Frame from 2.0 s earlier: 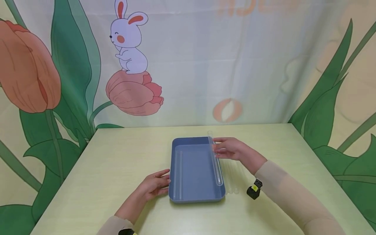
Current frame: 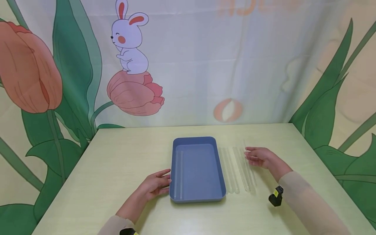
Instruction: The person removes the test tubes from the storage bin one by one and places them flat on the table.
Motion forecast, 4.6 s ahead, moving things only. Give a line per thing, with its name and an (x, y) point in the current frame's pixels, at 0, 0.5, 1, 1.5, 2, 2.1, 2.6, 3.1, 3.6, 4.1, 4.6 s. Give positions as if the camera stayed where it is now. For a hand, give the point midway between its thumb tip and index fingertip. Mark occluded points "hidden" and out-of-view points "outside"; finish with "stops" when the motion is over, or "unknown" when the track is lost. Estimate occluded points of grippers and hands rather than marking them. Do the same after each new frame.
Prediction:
clear glass test tube: (250, 164) (249, 168) (247, 169) (245, 169) (242, 169) stops
right hand: (235, 148) (235, 149) (233, 150) (231, 151) (229, 151) (229, 151) (229, 151) (230, 150) (232, 149) (237, 145) (236, 139)

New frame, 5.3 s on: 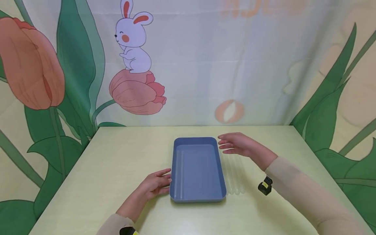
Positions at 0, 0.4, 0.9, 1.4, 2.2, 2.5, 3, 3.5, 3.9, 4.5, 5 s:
right hand: (212, 136) (201, 138) (189, 144) (183, 150) (180, 156) (179, 157) (178, 159) (178, 158) stops

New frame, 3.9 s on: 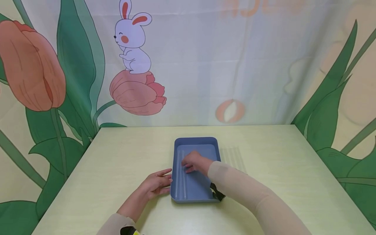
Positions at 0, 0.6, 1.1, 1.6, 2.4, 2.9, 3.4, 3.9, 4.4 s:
clear glass test tube: (183, 174) (183, 174) (183, 172) (183, 168) (191, 164) (203, 160) (216, 158) (227, 157) (235, 157)
right hand: (180, 158) (179, 158) (180, 156) (180, 151) (186, 145) (197, 141) (208, 138) (217, 138) (224, 138)

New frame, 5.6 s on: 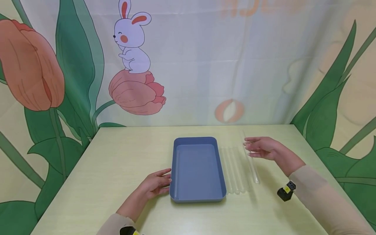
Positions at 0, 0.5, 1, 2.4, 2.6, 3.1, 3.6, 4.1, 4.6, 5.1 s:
clear glass test tube: (251, 158) (252, 160) (251, 162) (248, 168) stops
right hand: (235, 139) (237, 142) (236, 144) (234, 150) (234, 150) (234, 149) (236, 147) (240, 146) (244, 139) (238, 130)

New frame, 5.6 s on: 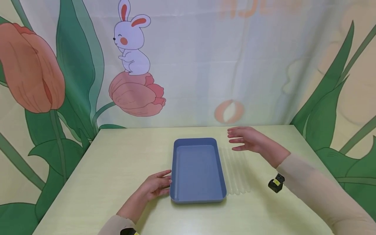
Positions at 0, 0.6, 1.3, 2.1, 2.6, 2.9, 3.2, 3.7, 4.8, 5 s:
right hand: (220, 129) (197, 130) (181, 142) (176, 152) (175, 156) stops

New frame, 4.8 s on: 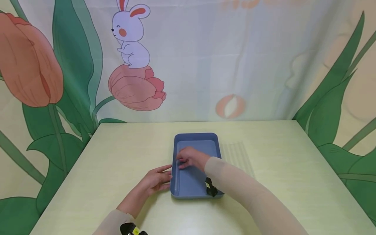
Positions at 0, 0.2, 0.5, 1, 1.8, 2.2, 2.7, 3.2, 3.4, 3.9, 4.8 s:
clear glass test tube: (177, 168) (178, 167) (180, 165) (186, 158) (203, 154) (214, 152) (229, 152) (245, 153) (248, 153) (254, 153) (257, 156)
right hand: (175, 152) (176, 151) (177, 148) (182, 141) (196, 136) (205, 134) (218, 134) (229, 135) (232, 136) (237, 136) (240, 139)

